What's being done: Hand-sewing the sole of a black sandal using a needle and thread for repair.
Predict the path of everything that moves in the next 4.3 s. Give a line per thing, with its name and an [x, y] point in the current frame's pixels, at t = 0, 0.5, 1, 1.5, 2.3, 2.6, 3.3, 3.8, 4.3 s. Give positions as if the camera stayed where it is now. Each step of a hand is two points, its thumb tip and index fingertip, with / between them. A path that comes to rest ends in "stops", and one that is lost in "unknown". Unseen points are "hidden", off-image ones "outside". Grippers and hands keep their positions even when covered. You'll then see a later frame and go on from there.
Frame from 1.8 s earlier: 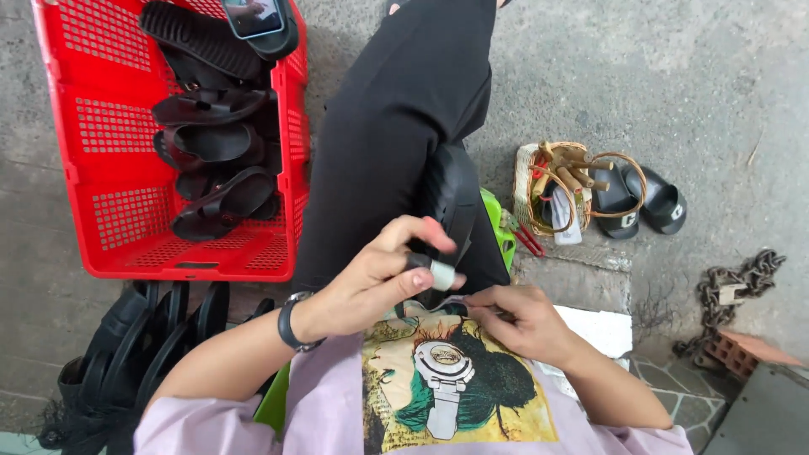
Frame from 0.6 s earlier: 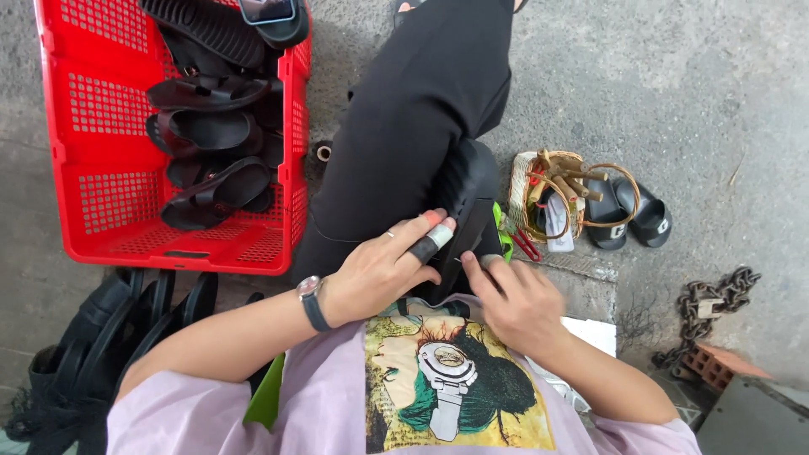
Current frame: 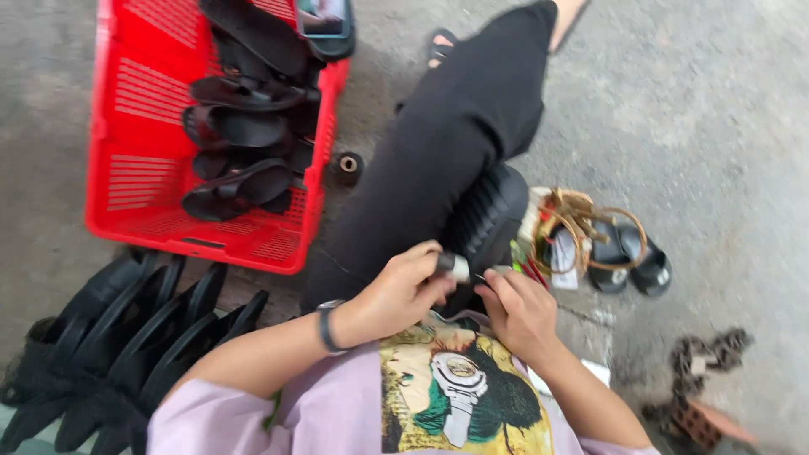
black sandal: [487, 225] [491, 218] [506, 218] [524, 220] [542, 217] [536, 222] [529, 228] [498, 227] [498, 231]
sewing awl needle: [484, 281] [520, 302] [512, 300] [504, 298] [513, 308] [508, 270] [496, 270] [501, 273] [492, 272]
thin black thread: [334, 259] [364, 263] [362, 261] [374, 261] hidden hidden [365, 226] stops
left hand: [457, 286]/[456, 284] [469, 291]/[486, 275] [485, 291]/[470, 273] [507, 278]/[486, 303] [522, 221]/[487, 255] [470, 249]/[489, 216] [484, 280]/[483, 230] [479, 286]/[478, 233] [475, 288]/[464, 241]
right hand: [481, 284]/[483, 267] [527, 319]/[504, 295] [630, 273]/[635, 262] [493, 302]/[500, 272] [494, 297]/[491, 279] [514, 285]/[504, 259] [505, 285]/[491, 261] [502, 286]/[489, 263] [493, 280]/[473, 261]

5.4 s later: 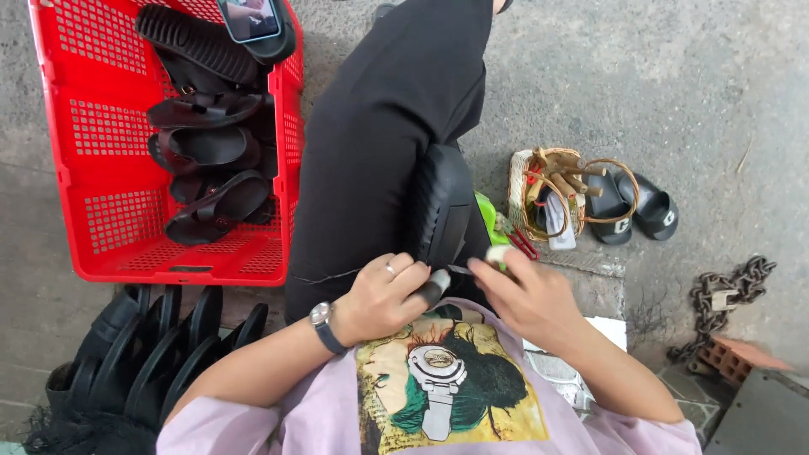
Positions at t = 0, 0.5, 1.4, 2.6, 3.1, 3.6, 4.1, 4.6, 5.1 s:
black sandal: [442, 212] [447, 210] [441, 216] [438, 219] [448, 204] [430, 193] [438, 211] [442, 216] [443, 232]
sewing awl needle: [465, 270] [494, 259] [466, 263] [441, 255] [496, 258] [510, 257] [523, 257] hidden hidden
thin black thread: [329, 277] [319, 266] hidden [310, 286] [321, 278] [314, 264] [333, 271] [325, 272] [320, 267]
left hand: [446, 291]/[427, 292] [438, 271]/[401, 266] [390, 238]/[393, 213] [412, 261]/[401, 270] [452, 265]/[456, 243] [439, 249]/[432, 224] [462, 274]/[444, 284] [432, 286]/[427, 283] [433, 288]/[419, 297]
right hand: [489, 286]/[471, 268] [498, 272]/[502, 220] [481, 271]/[451, 251] [454, 265]/[443, 252] [492, 274]/[462, 246] [493, 289]/[453, 270] [500, 256]/[493, 240] [648, 260]/[637, 255] [487, 284]/[489, 253]

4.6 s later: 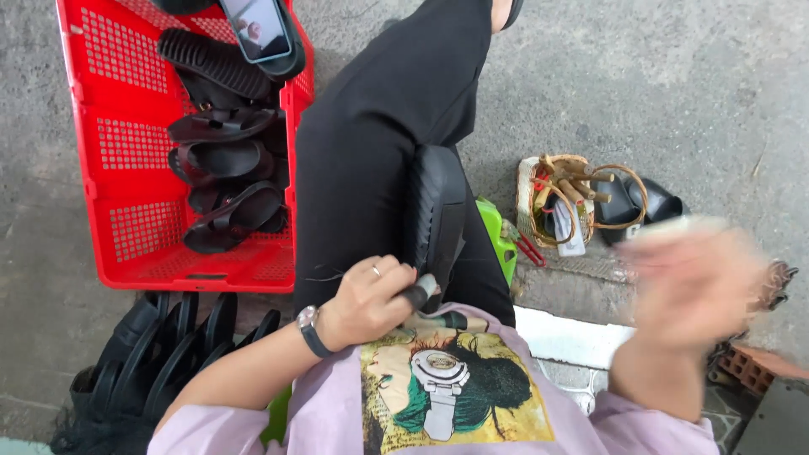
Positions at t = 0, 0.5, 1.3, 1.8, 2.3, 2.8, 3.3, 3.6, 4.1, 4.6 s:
black sandal: [436, 221] [436, 236] [434, 238] [440, 257] [428, 247] [426, 261] [430, 257] stops
sewing awl needle: hidden hidden [493, 283] [471, 261] [453, 243] [454, 250] [455, 259] [454, 260] [443, 261] [430, 258]
thin black thread: [324, 277] [320, 272] [315, 266] [332, 264] [350, 261] [369, 258] [314, 276] [314, 276] [314, 276] [314, 291]
left hand: [427, 289]/[421, 286] [426, 290]/[414, 300] [434, 277]/[394, 260] [453, 308]/[412, 226] [436, 294]/[403, 231] [273, 229]/[241, 226] [426, 289]/[410, 243] [429, 290]/[409, 247] [418, 293]/[397, 253] [412, 270]/[402, 269]
right hand: [637, 261]/[626, 256] [483, 289]/[483, 257] [470, 278]/[463, 272] [457, 254]/[460, 268] [445, 247]/[448, 268] [481, 272]/[474, 249] [478, 271]/[441, 251] [483, 275]/[440, 251] [457, 274]/[449, 257] [449, 270]/[435, 253]

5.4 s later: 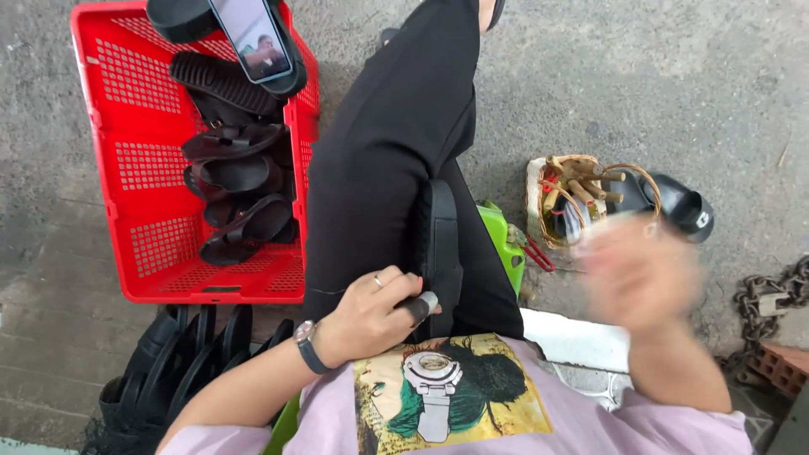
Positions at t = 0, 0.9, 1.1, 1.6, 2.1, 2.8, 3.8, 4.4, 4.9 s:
black sandal: [437, 255] [428, 270] [428, 270] [428, 270] [431, 255] [424, 248] [417, 263] [412, 268] [418, 265]
sewing awl needle: hidden [504, 280] [509, 289] [500, 280] [441, 254] [445, 239] [449, 264] [447, 265] [428, 259]
left hand: [433, 301]/[417, 311] [390, 231]/[422, 253] [433, 246]/[414, 280] [363, 163]/[360, 187] [452, 289]/[430, 204] [448, 269]/[414, 209] [422, 296]/[404, 229] [420, 297]/[399, 244] [417, 298]/[385, 262]
right hand: [585, 258]/[575, 246] [479, 270]/[467, 263] [481, 280]/[468, 277] [472, 279]/[460, 263] [447, 260]/[433, 258] [437, 244]/[427, 227] [458, 275]/[432, 257] [476, 276]/[431, 260] [446, 276]/[427, 254]

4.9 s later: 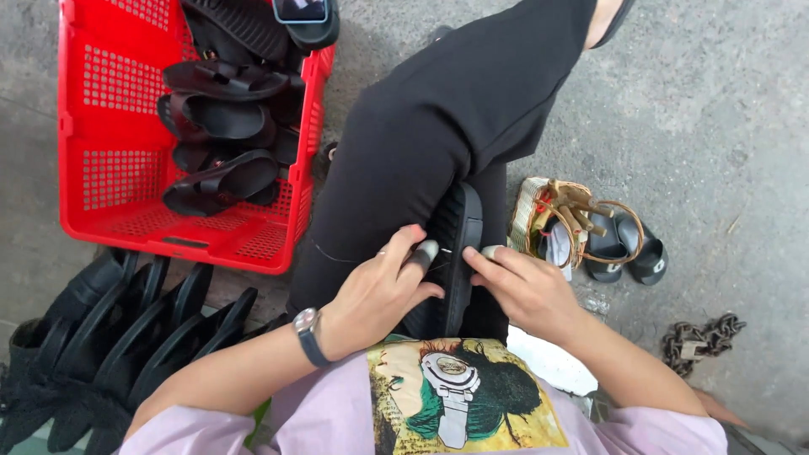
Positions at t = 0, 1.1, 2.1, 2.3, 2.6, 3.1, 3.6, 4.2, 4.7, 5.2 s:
black sandal: [455, 259] [452, 264] [484, 255] [494, 260] [494, 260] [477, 259] [468, 263] [460, 269] stops
sewing awl needle: [463, 254] [460, 260] [502, 285] [510, 289] [521, 287] [491, 260] [487, 258] [473, 258] [462, 258] [470, 258]
thin black thread: [331, 257] [329, 280] [355, 272] [344, 274] [378, 266] [436, 254] [331, 244] [331, 244] [331, 244] [324, 276]
left hand: [446, 292]/[420, 250] [441, 276]/[429, 272] [477, 290]/[431, 272] [466, 278]/[439, 291] [518, 224]/[489, 255] [398, 238]/[407, 208] [447, 280]/[424, 259] [447, 288]/[455, 216] [447, 284]/[439, 231] [451, 262]/[429, 261]
right hand: [476, 274]/[465, 249] [475, 272]/[466, 252] [537, 276]/[532, 226] [490, 293]/[488, 263] [495, 279]/[486, 277] [508, 273]/[481, 247] [505, 275]/[477, 246] [493, 270]/[465, 246] [467, 267]/[460, 241] [472, 265]/[469, 240]

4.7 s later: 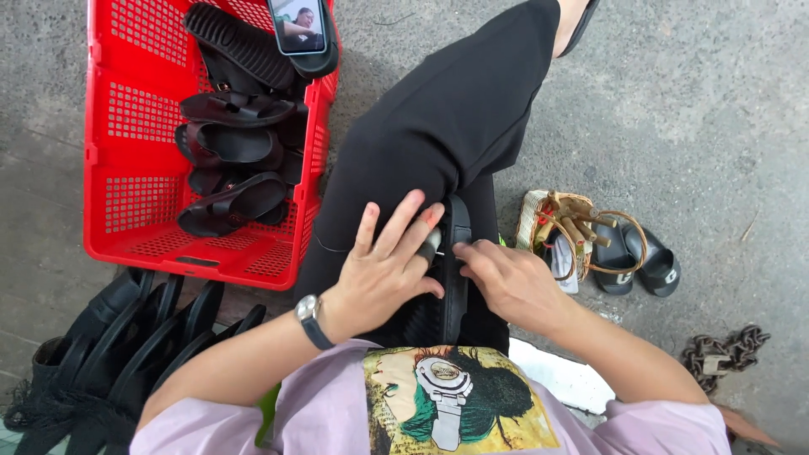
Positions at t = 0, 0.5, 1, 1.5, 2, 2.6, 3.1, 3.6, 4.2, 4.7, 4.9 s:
black sandal: [450, 268] [449, 266] [457, 255] [465, 256] [463, 257] [485, 266] [475, 261] [470, 262] [453, 265] [457, 260] [457, 255]
sewing awl needle: [458, 258] [466, 258] [489, 286] hidden hidden [527, 283] [488, 251] [481, 248] [472, 250] [565, 247] [487, 269]
thin black thread: [329, 248] [324, 276] [344, 271] [349, 269] [341, 260] [371, 253] [398, 246] [343, 246] [327, 290] [341, 275] [343, 277]
left hand: [442, 283]/[434, 231] [446, 261]/[425, 261] [468, 263]/[450, 280] [473, 280]/[451, 284] [452, 275]/[427, 267] [523, 210]/[492, 227] [355, 213]/[333, 222] [457, 274]/[446, 219] [441, 270]/[437, 281] [459, 267]/[465, 246] [466, 262]/[449, 276]
right hand: [463, 268]/[455, 241] [468, 265]/[463, 240] [521, 286]/[497, 273] [575, 235]/[568, 235] [644, 223]/[636, 222] [498, 283]/[486, 275] [503, 259]/[481, 236] [499, 255]/[470, 238] [475, 255]/[471, 238] [554, 269]/[516, 241] [511, 279]/[491, 266]

